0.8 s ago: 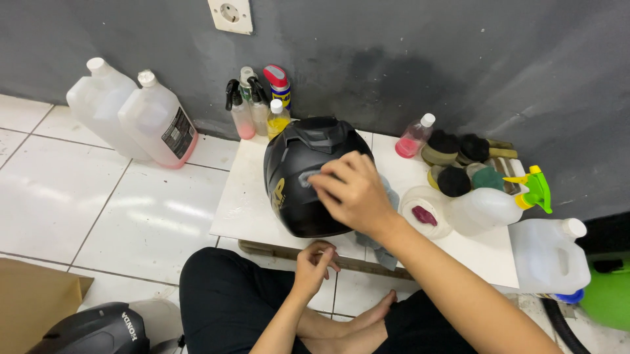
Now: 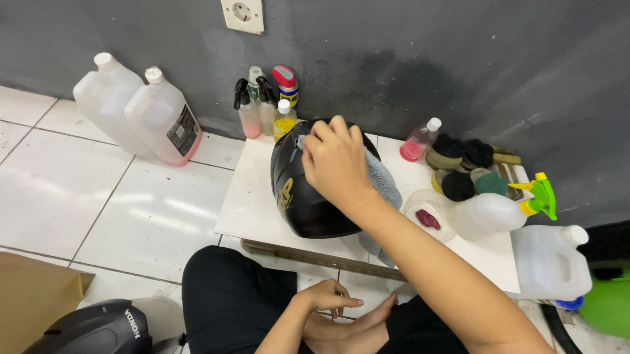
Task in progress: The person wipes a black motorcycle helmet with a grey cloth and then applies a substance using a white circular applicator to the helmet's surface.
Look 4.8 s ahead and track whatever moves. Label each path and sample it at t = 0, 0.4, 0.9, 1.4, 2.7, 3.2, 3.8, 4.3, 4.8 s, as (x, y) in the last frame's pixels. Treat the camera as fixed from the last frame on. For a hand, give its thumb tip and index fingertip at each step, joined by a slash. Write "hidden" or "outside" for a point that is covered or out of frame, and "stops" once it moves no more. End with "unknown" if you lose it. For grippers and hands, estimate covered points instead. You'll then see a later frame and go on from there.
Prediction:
black motorcycle helmet with gold logo: (321, 179) (321, 179) (321, 179) (331, 164) (342, 146) (343, 148) (339, 149) (344, 146) (347, 144)
grey cloth: (379, 189) (377, 184) (369, 206) (372, 204) (378, 203) (380, 192) (363, 174) (364, 181) (365, 195)
left hand: (363, 303)/(348, 313) (357, 297)/(351, 302) (309, 200)/(286, 166) (325, 189)/(285, 134) (380, 120)/(355, 97) (338, 98)/(351, 92) (341, 96)/(350, 91) (345, 98)/(349, 91) (357, 111)/(348, 88)
right hand: (306, 146)/(311, 149) (308, 177)/(304, 177) (377, 195)/(376, 180) (383, 172)/(383, 162) (332, 208)/(327, 206) (329, 177)/(324, 174) (362, 146)/(360, 130) (326, 185)/(323, 157) (335, 200)/(375, 172)

